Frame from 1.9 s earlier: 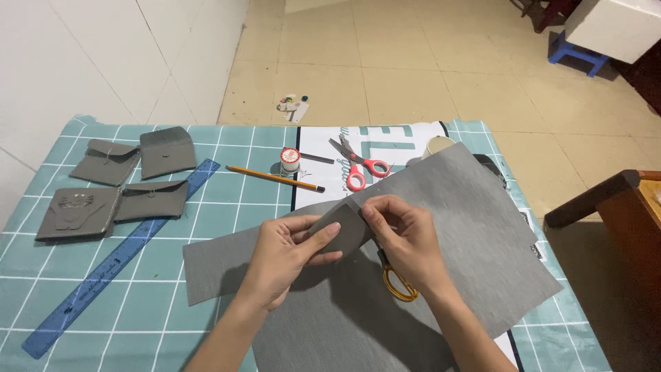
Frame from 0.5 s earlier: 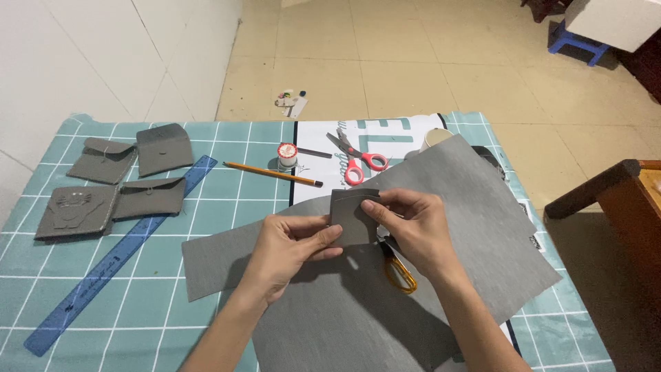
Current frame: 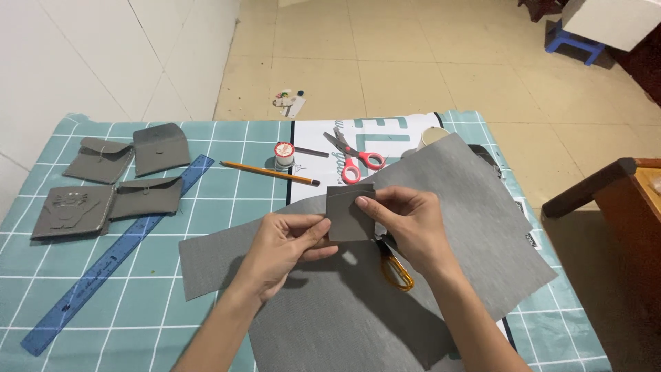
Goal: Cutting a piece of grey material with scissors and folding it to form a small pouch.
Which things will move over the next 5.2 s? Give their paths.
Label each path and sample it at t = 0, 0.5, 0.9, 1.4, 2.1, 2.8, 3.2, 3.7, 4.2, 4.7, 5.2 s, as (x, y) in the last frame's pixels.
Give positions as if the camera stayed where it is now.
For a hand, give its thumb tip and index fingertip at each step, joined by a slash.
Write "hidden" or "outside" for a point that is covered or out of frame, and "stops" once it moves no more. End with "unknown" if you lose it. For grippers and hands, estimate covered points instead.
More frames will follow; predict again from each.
small folded grey material piece: (349, 213) (350, 210) (349, 211) (345, 207) (345, 202) (347, 200) (346, 201) (343, 196) (348, 210) (354, 215) (350, 206)
left hand: (329, 223)/(333, 221) (337, 221)/(336, 209) (333, 222)/(336, 216) (327, 212)/(330, 210) (322, 207)/(321, 204) (332, 217)/(326, 211) (331, 214)/(324, 209) (327, 209)/(320, 203) (337, 219)/(332, 209) (335, 219)/(332, 210) (330, 214)/(328, 203)
right hand: (358, 202)/(363, 198) (356, 198)/(361, 197) (354, 200)/(359, 196) (355, 194)/(352, 194) (324, 231)/(329, 228) (325, 227)/(329, 225) (324, 233)/(329, 227) (343, 206)/(350, 202) (365, 196)/(373, 189) (376, 190)/(376, 195) (363, 198)/(370, 179)

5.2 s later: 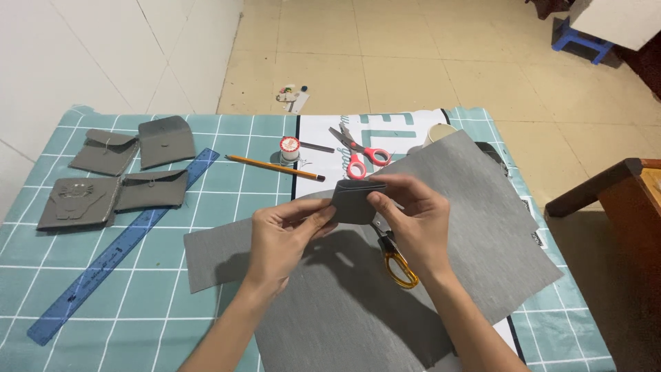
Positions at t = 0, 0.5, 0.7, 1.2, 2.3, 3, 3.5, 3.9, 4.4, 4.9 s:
small folded grey material piece: (355, 202) (358, 204) (361, 207) (358, 204) (349, 207) (348, 204) (331, 193) (342, 188) (340, 186) (311, 216)
left hand: (335, 209)/(334, 198) (339, 211)/(336, 199) (343, 214)/(339, 202) (339, 214)/(340, 200) (339, 212)/(333, 199) (332, 208)/(337, 203) (313, 196)/(314, 196) (329, 208)/(325, 204) (326, 200)/(324, 194) (336, 201)/(355, 202)
right hand: (369, 194)/(376, 175) (384, 182)/(380, 176) (383, 182)/(382, 177) (382, 183)/(377, 181) (351, 203)/(354, 200) (361, 195)/(355, 185) (343, 211)/(341, 221) (362, 194)/(357, 198) (352, 204)/(355, 209) (303, 240)/(309, 241)

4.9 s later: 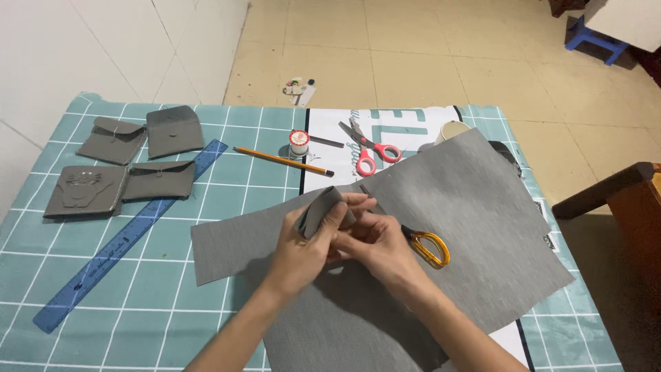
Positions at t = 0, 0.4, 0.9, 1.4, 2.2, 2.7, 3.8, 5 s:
small folded grey material piece: (323, 212) (328, 220) (327, 225) (329, 224) (333, 219) (333, 219) (345, 198) (353, 196)
left hand: (352, 198)/(370, 200) (356, 228)/(369, 223) (360, 234)/(356, 241) (364, 233)/(371, 230) (360, 227)/(361, 215) (361, 226)/(361, 216) (340, 190)/(337, 196) (316, 201)/(345, 181)
right hand: (315, 235)/(320, 237) (379, 204)/(372, 183) (343, 222)/(340, 205) (339, 225)/(341, 198) (351, 211)/(352, 202) (351, 209)/(358, 195) (373, 185)/(369, 185) (405, 181)/(399, 166)

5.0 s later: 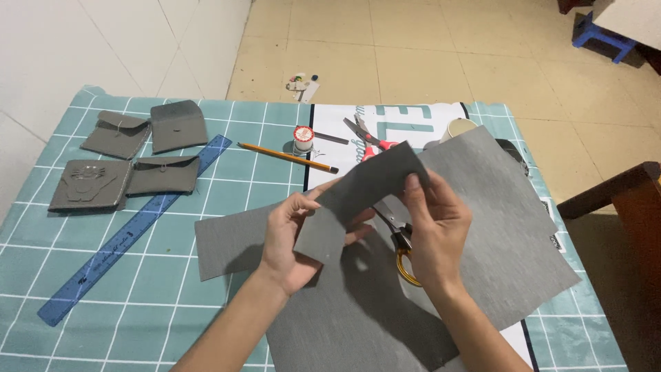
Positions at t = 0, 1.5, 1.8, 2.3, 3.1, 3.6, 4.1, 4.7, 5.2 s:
small folded grey material piece: (356, 194) (363, 195) (367, 203) (366, 206) (372, 213) (364, 204) (343, 226) (353, 229) (341, 226)
left hand: (319, 199)/(348, 179) (349, 199)/(351, 184) (352, 204)/(357, 197) (344, 203)/(351, 200) (348, 216)/(354, 211) (357, 209)/(358, 198) (356, 211)/(361, 210) (365, 219)/(358, 231) (351, 204)/(329, 233)
right hand: (410, 179)/(403, 165) (387, 188)/(386, 189) (394, 180)/(391, 174) (396, 180)/(393, 182) (411, 184)/(407, 189) (392, 191)/(393, 197) (362, 207)/(363, 202) (382, 203)/(381, 210) (375, 199)/(376, 205)

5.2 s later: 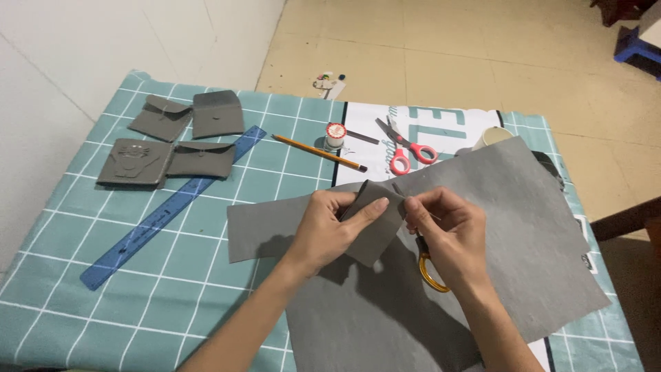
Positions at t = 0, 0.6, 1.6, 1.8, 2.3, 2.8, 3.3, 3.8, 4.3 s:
small folded grey material piece: (374, 223) (363, 197) (396, 201) (387, 187) (385, 188) (385, 190) (385, 191) (381, 198) (397, 183)
left hand: (386, 202)/(362, 228) (378, 167)/(348, 203) (383, 196)/(383, 193) (367, 183)/(368, 183) (370, 182)/(367, 179) (372, 180)/(369, 180) (373, 178)/(369, 181) (356, 181)/(355, 179) (387, 190)/(384, 190)
right hand: (409, 200)/(409, 206) (381, 217)/(379, 216) (436, 183)/(428, 183) (437, 180)/(430, 167) (412, 193)/(408, 189) (414, 192)/(410, 192) (419, 192)/(417, 188) (415, 194)/(413, 189) (431, 185)/(427, 183)

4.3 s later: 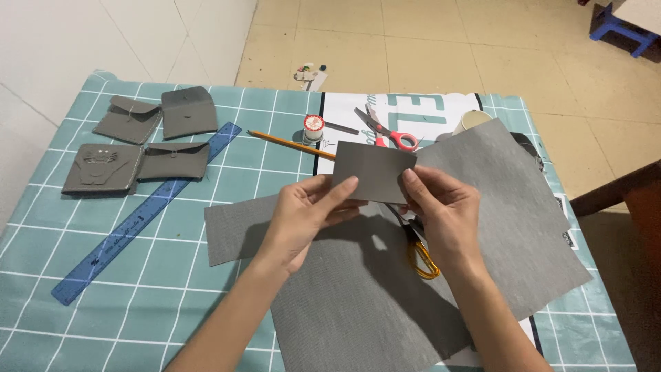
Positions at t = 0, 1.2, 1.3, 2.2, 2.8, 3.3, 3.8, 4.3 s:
small folded grey material piece: (373, 173) (356, 204) (357, 204) (339, 184) (324, 170) (333, 168) (366, 187) (373, 195)
orange-handled scissors: (411, 232) (411, 232) (411, 232) (411, 232) (425, 241) (462, 180) (466, 152) (477, 154)
left hand: (362, 180)/(360, 181) (363, 184)/(357, 178) (357, 176)/(357, 177) (351, 180)/(340, 177) (327, 169)/(326, 158) (324, 166)/(323, 152) (364, 182)/(354, 172) (354, 182)/(354, 173)
right hand: (407, 172)/(404, 170) (379, 191)/(383, 185) (379, 191)/(382, 186) (390, 184)/(391, 174) (436, 271)/(448, 265) (428, 200)/(414, 188) (402, 187)/(404, 181) (409, 186)/(414, 183)

